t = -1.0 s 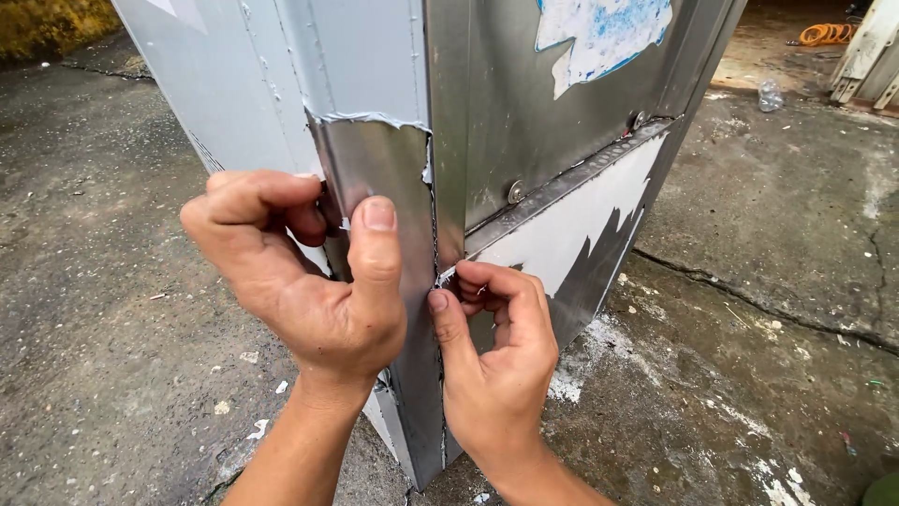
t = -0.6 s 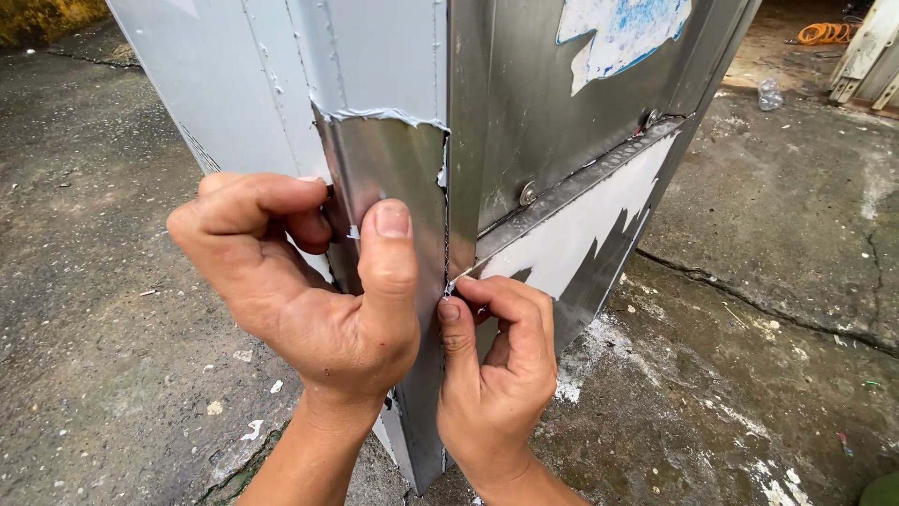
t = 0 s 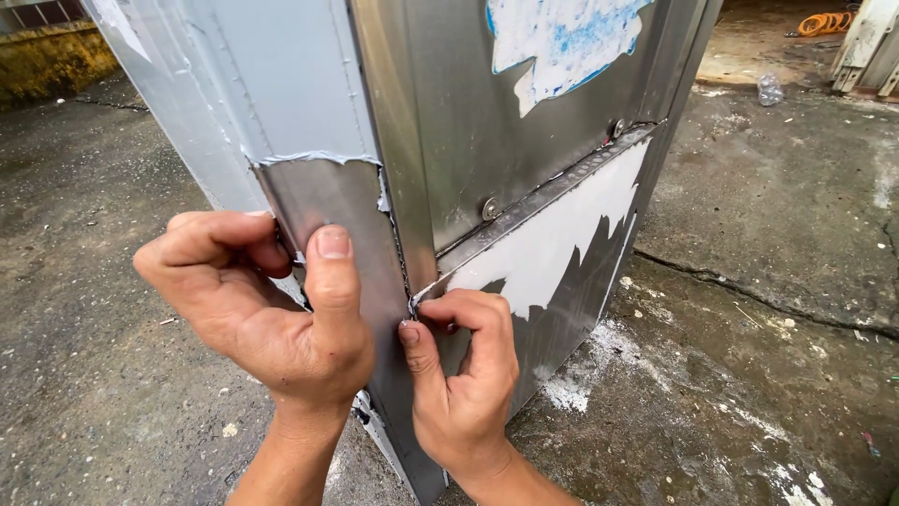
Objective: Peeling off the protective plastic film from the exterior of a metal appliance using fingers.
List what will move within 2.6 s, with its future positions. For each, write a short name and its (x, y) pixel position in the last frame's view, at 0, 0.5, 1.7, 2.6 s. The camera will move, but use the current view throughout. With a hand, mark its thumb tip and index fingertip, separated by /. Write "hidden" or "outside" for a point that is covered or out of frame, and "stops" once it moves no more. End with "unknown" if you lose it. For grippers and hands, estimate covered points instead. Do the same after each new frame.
pale gray protective film: (291, 278) (304, 270) (200, 234) (306, 340)
small scrap of plastic film: (414, 305) (427, 295) (386, 285) hidden
left hand: (322, 239)/(255, 232) (328, 236)/(265, 235) (183, 241)/(181, 254) (359, 389)/(311, 400)
right hand: (415, 325)/(430, 311) (453, 290)/(453, 290) (330, 223)/(365, 226) (227, 395)/(273, 424)

